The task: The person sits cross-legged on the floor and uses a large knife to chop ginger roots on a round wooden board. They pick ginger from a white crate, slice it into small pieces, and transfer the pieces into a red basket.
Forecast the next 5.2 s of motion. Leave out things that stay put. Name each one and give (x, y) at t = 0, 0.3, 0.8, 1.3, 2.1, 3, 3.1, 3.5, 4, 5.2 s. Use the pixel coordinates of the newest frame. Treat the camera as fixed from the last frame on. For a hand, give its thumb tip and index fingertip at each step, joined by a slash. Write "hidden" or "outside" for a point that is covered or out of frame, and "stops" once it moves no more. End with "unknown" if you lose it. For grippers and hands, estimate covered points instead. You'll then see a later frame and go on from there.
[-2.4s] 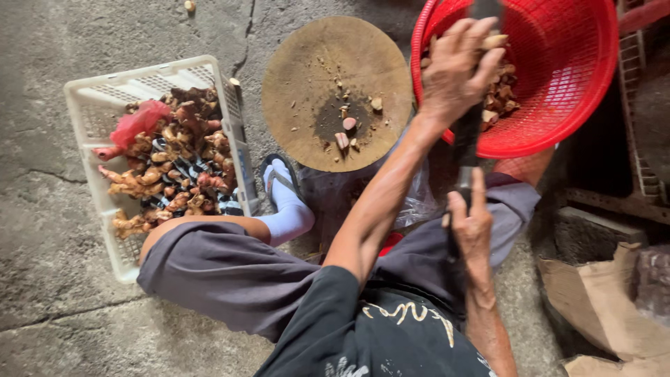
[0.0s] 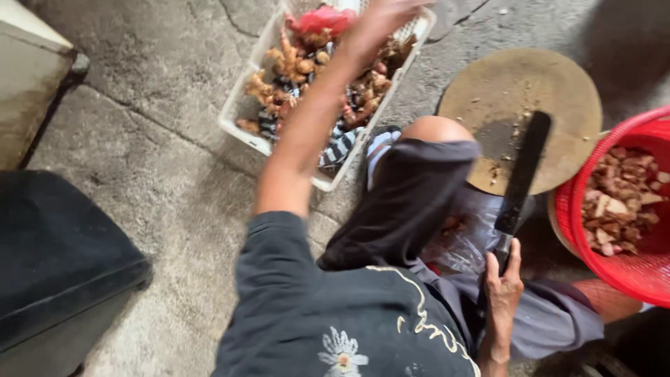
large black knife: (517, 199) (545, 166) (548, 174) (554, 173) (538, 174) (520, 177) (520, 171) (506, 147) (557, 162) (509, 139)
white plastic crate of ginger: hidden (320, 82) (318, 96) (340, 86) stops
knobby reddish ginger root: hidden (287, 112) (287, 112) (290, 131) (310, 62) (481, 147) (488, 149) stops
right hand: (495, 255)/(521, 240) (515, 227)/(545, 211) (520, 233)/(551, 218) (523, 236)/(553, 222) (508, 232)/(536, 217) (489, 229)/(522, 213) (489, 227)/(523, 210) (485, 215)/(514, 192) (516, 212)/(557, 200) (483, 203)/(513, 182)

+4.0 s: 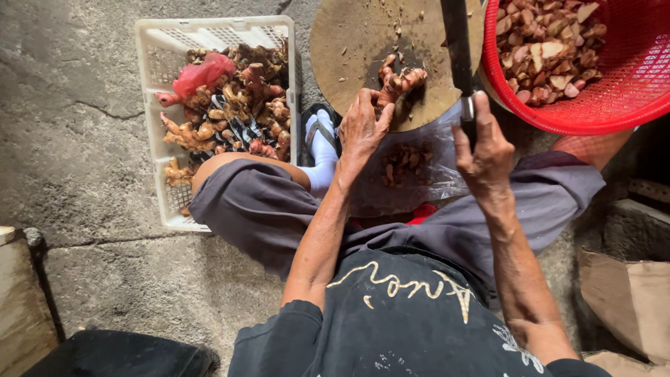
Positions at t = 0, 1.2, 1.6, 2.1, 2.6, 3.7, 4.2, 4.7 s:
large black knife: (460, 58) (408, 60) (404, 61) (401, 65) (402, 64) (428, 63) (429, 57) (421, 54)
knobby reddish ginger root: (396, 83) (393, 86) (392, 87) (393, 92) (391, 88) (391, 96) (392, 92) (394, 87)
left hand: (390, 107)/(374, 96) (395, 110)/(378, 101) (399, 111)/(381, 101) (399, 111)/(381, 101) (399, 111)/(381, 101) (380, 105)/(376, 90) (373, 102)/(378, 82) (377, 94)/(378, 78)
right hand: (455, 128)/(481, 95) (425, 133)/(437, 98) (420, 135)/(434, 102) (431, 135)/(430, 102) (422, 140)/(432, 106) (440, 126)/(455, 91) (438, 130)/(454, 96) (434, 130)/(447, 97)

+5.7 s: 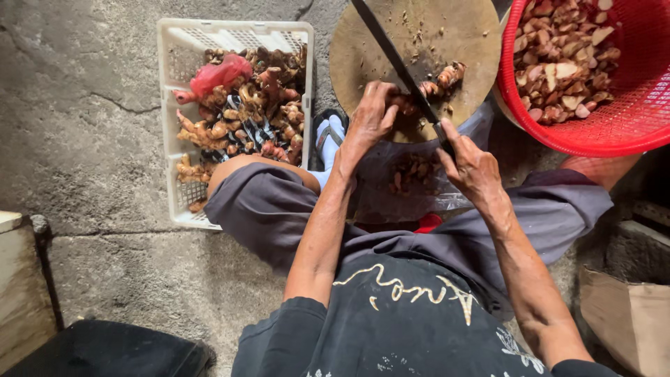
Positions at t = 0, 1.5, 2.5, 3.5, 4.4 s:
large black knife: (408, 82) (454, 76) (448, 97) (484, 103) (480, 145)
knobby reddish ginger root: (403, 103) (391, 112) (363, 110) (360, 92) (360, 92)
handful of chopped ginger chunks: hidden (429, 83) (429, 83) (436, 84) (507, 49)
left hand: (395, 107)/(393, 87) (384, 123)/(390, 99) (402, 108)/(401, 98) (420, 109)/(417, 81) (517, 35)/(513, 12)
right hand: (441, 151)/(449, 116) (453, 144)/(476, 111) (449, 170)/(470, 140) (472, 174)/(497, 146) (457, 204)/(481, 178)

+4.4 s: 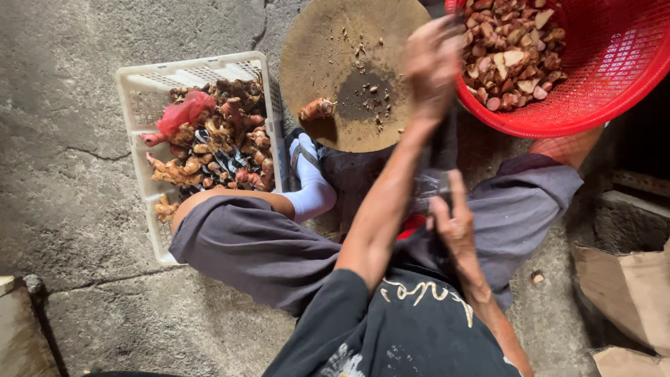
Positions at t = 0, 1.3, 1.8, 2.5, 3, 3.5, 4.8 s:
large black knife: (444, 141) (376, 103) (376, 103) (376, 103) (382, 105) (413, 134) (385, 105)
knobby reddish ginger root: (316, 110) (316, 110) (316, 110) (311, 107) (321, 108) (360, 114) (365, 111)
left hand: (455, 33)/(448, 12) (329, 76)/(327, 75) (268, 101)/(265, 101) (279, 107)/(280, 99) (321, 113)/(311, 98) (362, 125)/(348, 106) (367, 123)/(358, 105)
right hand: (435, 202)/(454, 172) (524, 275)/(532, 279) (516, 258)/(516, 262) (585, 105)/(588, 95) (400, 160)/(401, 129) (441, 190)/(446, 161) (406, 152)/(411, 121)

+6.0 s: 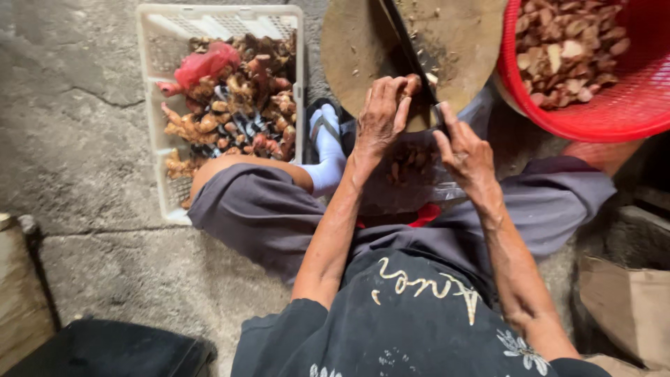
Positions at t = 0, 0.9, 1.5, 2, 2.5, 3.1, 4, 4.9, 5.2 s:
large black knife: (416, 65) (448, 61) (434, 69) (442, 59) (435, 63) (434, 58) (402, 65) (425, 49) (412, 50)
knobby reddish ginger root: (408, 85) (411, 84) (413, 81) (412, 73) (408, 75) (409, 76) (397, 78) stops
left hand: (407, 97)/(405, 78) (402, 100)/(398, 79) (403, 94)/(402, 74) (401, 86)/(397, 71) (397, 83)/(393, 69) (399, 88)/(394, 74) (391, 91)/(381, 69) (389, 79)/(385, 65) (394, 84)/(387, 68)
right hand: (435, 133)/(445, 99) (453, 133)/(474, 99) (449, 127)/(458, 95) (452, 134)/(474, 99) (447, 126)/(462, 90) (446, 130)/(462, 95) (425, 137)/(432, 104) (443, 123)/(454, 86) (439, 128)/(448, 94)

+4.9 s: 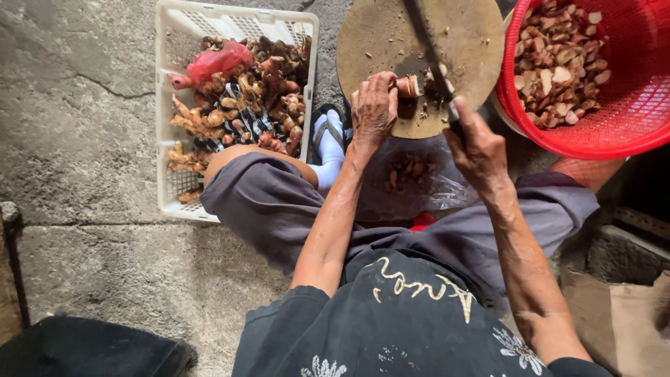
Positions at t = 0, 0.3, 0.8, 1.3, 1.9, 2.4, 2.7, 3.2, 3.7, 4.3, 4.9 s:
large black knife: (432, 63) (420, 63) (416, 73) (424, 72) (413, 77) (438, 76) (419, 77) (414, 81) (406, 76) (424, 74) (410, 71)
left hand: (395, 89)/(393, 75) (400, 94)/(395, 78) (406, 101)/(400, 85) (408, 101)/(399, 87) (408, 103)/(401, 84) (402, 108)/(395, 89) (405, 99)/(400, 84) (399, 102)/(396, 87) (403, 102)/(399, 85) (401, 103)/(392, 87) (407, 103)/(400, 88)
right hand: (445, 133)/(458, 98) (441, 137)/(452, 105) (432, 139)/(442, 105) (434, 139)/(446, 106) (447, 145)/(449, 111) (445, 146)/(461, 113) (438, 139)/(448, 105) (430, 142)/(439, 112) (428, 144)/(435, 113) (436, 144)/(451, 110) (427, 143)/(436, 111)

